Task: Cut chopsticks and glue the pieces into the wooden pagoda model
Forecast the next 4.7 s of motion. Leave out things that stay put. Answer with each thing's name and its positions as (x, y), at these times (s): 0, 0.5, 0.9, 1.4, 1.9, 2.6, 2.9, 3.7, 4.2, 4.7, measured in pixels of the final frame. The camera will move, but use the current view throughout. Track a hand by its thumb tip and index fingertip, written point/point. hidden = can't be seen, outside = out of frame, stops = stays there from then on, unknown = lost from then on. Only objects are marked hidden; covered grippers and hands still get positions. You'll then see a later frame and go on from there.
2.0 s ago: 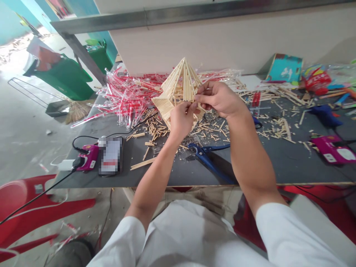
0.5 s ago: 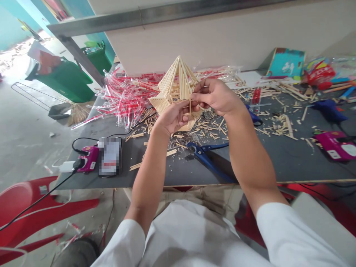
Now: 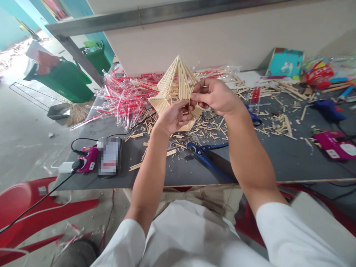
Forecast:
short wooden chopstick length: (190, 105) (190, 105) (190, 104) (190, 104) (190, 99) (182, 134) (185, 137) stops
left hand: (191, 100)/(193, 104) (191, 100)/(193, 105) (192, 99)/(194, 105) (192, 99)/(192, 104) (191, 101)/(191, 106) (180, 135)/(179, 142) (184, 139)/(184, 143) (184, 138)/(185, 144) (184, 142)/(188, 139) (183, 141)/(186, 140)
right hand: (185, 99)/(196, 91) (185, 99)/(196, 92) (183, 98)/(196, 92) (184, 98)/(196, 92) (185, 90)/(196, 94) (187, 142)/(186, 135) (186, 140)/(188, 138) (187, 140)/(191, 141) (191, 139)/(194, 138) (212, 171)/(212, 145)

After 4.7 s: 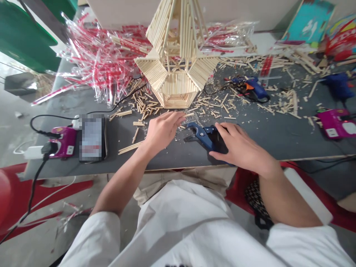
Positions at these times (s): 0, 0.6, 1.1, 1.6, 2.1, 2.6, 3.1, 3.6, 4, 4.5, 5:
blue-handled cutters: (207, 141) (204, 133) (195, 129) stops
right hand: (211, 152)/(214, 125) (210, 141)/(207, 149) (201, 141)/(193, 136) (200, 141)/(193, 136) (198, 141)/(192, 137) (198, 141)/(193, 142) (199, 141)/(193, 140) (199, 142)/(193, 137) (199, 141)/(193, 139) (195, 144)/(193, 134) (199, 143)/(193, 143)

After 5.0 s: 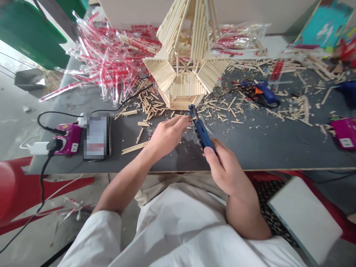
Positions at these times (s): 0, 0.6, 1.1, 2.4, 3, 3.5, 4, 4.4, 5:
blue-handled cutters: (202, 133) (202, 133) (199, 130) (211, 142) (206, 136) stops
short wooden chopstick length: (191, 119) (191, 119) (190, 117) hidden hidden hidden hidden (177, 111) hidden
tiny wooden chopstick piece: hidden hidden hidden hidden hidden hidden hidden (260, 37) (197, 110)
left hand: (187, 125)/(192, 123) (188, 124)/(191, 122) (185, 123)/(190, 121) (189, 124)/(189, 123) (188, 124)/(188, 124) (188, 125)/(189, 125) (186, 124)/(188, 124) (181, 116)/(182, 114) (196, 117)/(199, 107)
right hand: (206, 148)/(199, 146) (204, 145)/(199, 147) (201, 141)/(202, 151) (212, 145)/(221, 145) (228, 85)/(230, 87) (221, 73)/(222, 68) unknown

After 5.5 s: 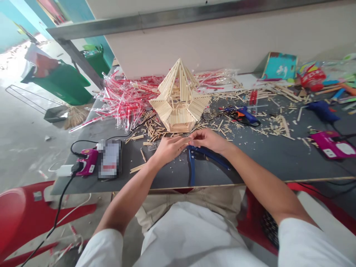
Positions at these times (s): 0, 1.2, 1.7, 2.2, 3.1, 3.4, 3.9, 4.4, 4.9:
blue glue gun with orange trigger: (245, 115) (245, 115) (246, 108) (247, 104) (225, 94) (223, 96) (223, 94) (225, 92) (227, 91)
left hand: (187, 143)/(192, 139) (187, 143)/(188, 137) stops
right hand: (190, 145)/(191, 142) (236, 112)/(239, 112) unknown

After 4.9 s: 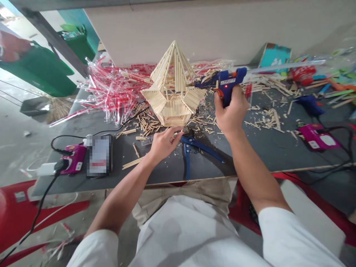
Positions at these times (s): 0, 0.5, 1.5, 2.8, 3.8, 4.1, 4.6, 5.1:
blue glue gun with orange trigger: (226, 80) (234, 100) (240, 109) stops
tiny wooden chopstick piece: hidden hidden (180, 135) (182, 135) (187, 85) (186, 84) (186, 84) (187, 86)
left hand: (182, 134)/(181, 130) (180, 131)/(178, 128) (187, 140)/(180, 137) (185, 137)/(180, 138) (185, 135)/(182, 139) stops
right hand: (216, 94)/(223, 88) (227, 108)/(235, 108) (185, 139)/(179, 136) (185, 139)/(182, 138) (188, 93)/(187, 89) (187, 92)/(187, 90) (187, 91)/(188, 91) (188, 92)/(188, 93)

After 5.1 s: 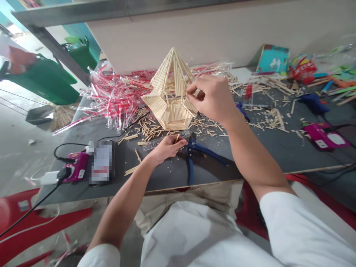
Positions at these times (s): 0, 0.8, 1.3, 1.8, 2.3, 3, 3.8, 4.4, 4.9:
right hand: (188, 95)/(188, 97) (185, 86)/(189, 87) (182, 90)/(191, 87) (182, 90)/(191, 86) (183, 84)/(192, 87) (182, 83)/(192, 87) (188, 100)/(187, 92) (184, 99)/(186, 96) (186, 97)/(185, 96)

